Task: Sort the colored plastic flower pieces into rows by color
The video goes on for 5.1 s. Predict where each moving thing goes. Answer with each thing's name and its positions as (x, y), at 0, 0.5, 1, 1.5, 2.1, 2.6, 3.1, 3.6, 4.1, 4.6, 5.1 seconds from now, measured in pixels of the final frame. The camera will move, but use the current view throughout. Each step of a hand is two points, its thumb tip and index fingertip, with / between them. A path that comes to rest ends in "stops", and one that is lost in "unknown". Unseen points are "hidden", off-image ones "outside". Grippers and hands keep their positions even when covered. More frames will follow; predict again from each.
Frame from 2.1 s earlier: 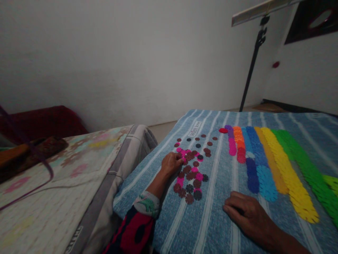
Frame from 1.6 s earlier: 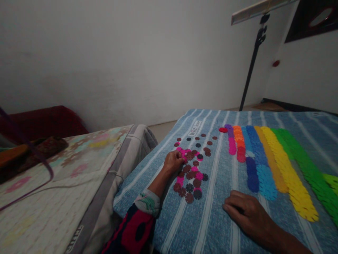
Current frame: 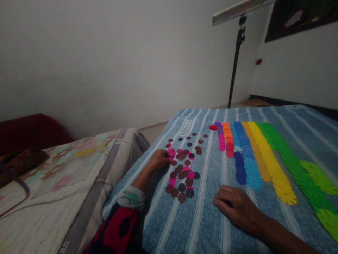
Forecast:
pink plastic flower piece: (171, 159) (167, 163) (170, 161) (174, 151) (223, 146) (222, 148) stops
left hand: (169, 161)/(170, 160) (166, 164)/(167, 164) (168, 164)/(171, 162) (176, 154)/(173, 154) (219, 148)/(221, 148) (217, 150)/(218, 149) (201, 151)/(203, 151) (169, 150)/(168, 152) (170, 152)/(168, 153) (169, 152)/(165, 152) (174, 157)/(174, 155)

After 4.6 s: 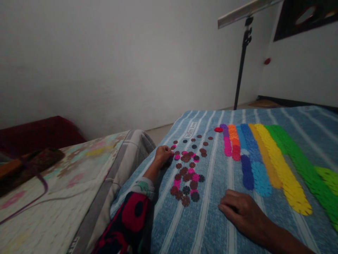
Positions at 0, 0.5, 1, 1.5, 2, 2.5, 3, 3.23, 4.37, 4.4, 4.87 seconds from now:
pink plastic flower piece: (177, 157) (177, 157) (178, 159) (176, 160) (176, 159) (175, 159) (202, 151) (224, 153) (228, 154) stops
left hand: (174, 153)/(170, 154) (179, 158)/(179, 157) (177, 161)/(178, 161) (177, 162)/(176, 161) (175, 161)/(176, 159) (174, 161)/(173, 159) (202, 153)/(200, 153) (220, 154)/(222, 154) (205, 155)/(208, 156) (201, 154)/(205, 155) (183, 153)/(187, 152)

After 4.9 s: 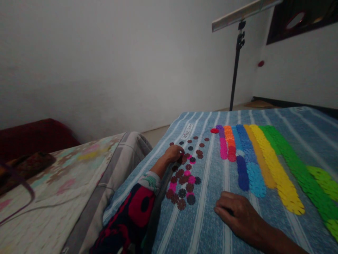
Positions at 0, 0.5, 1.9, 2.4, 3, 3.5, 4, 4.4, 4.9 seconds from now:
pink plastic flower piece: hidden hidden (170, 148) (171, 148) (201, 151) (223, 155) stops
left hand: (179, 155)/(184, 154) (176, 159)/(181, 158) (171, 149)/(168, 149) (171, 149)/(170, 148) (199, 153)/(197, 152) (218, 156)/(220, 154) (218, 157)/(218, 155) (214, 155)/(216, 155) (181, 163)/(182, 165)

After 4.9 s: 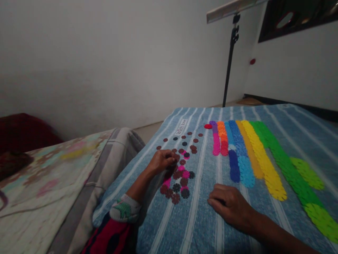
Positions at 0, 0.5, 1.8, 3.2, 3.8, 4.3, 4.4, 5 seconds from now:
pink plastic flower piece: (183, 162) hidden (187, 158) (190, 156) (217, 149) (218, 151) (218, 151) (218, 154)
left hand: (175, 160)/(175, 161) (182, 159)/(182, 161) (184, 153)/(183, 154) (189, 158)/(188, 157) (214, 150)/(216, 149) (217, 154)/(213, 150) (216, 153)/(213, 150) (185, 156)/(184, 158)

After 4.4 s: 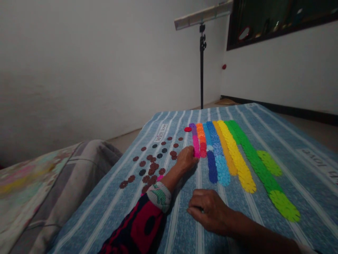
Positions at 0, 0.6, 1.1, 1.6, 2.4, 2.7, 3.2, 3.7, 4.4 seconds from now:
pink plastic flower piece: (166, 187) (166, 187) (166, 187) (167, 188) (161, 180) (162, 181) (165, 172) (197, 158) (196, 161)
left hand: (196, 158)/(194, 154) (164, 166)/(164, 168) (162, 184)/(163, 185) (167, 192)/(167, 191) (162, 182)/(160, 183) (160, 184)/(158, 184) (166, 173)/(162, 173) (196, 159)/(196, 158) (166, 173)/(167, 174)

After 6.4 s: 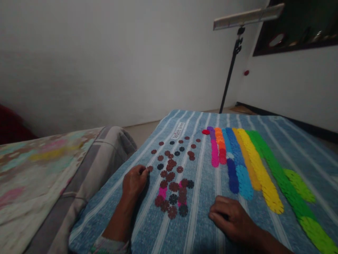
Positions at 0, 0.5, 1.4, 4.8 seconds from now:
left hand: (148, 169)/(148, 172) (137, 167)/(139, 169) (142, 164)/(142, 167) (169, 157)/(167, 158)

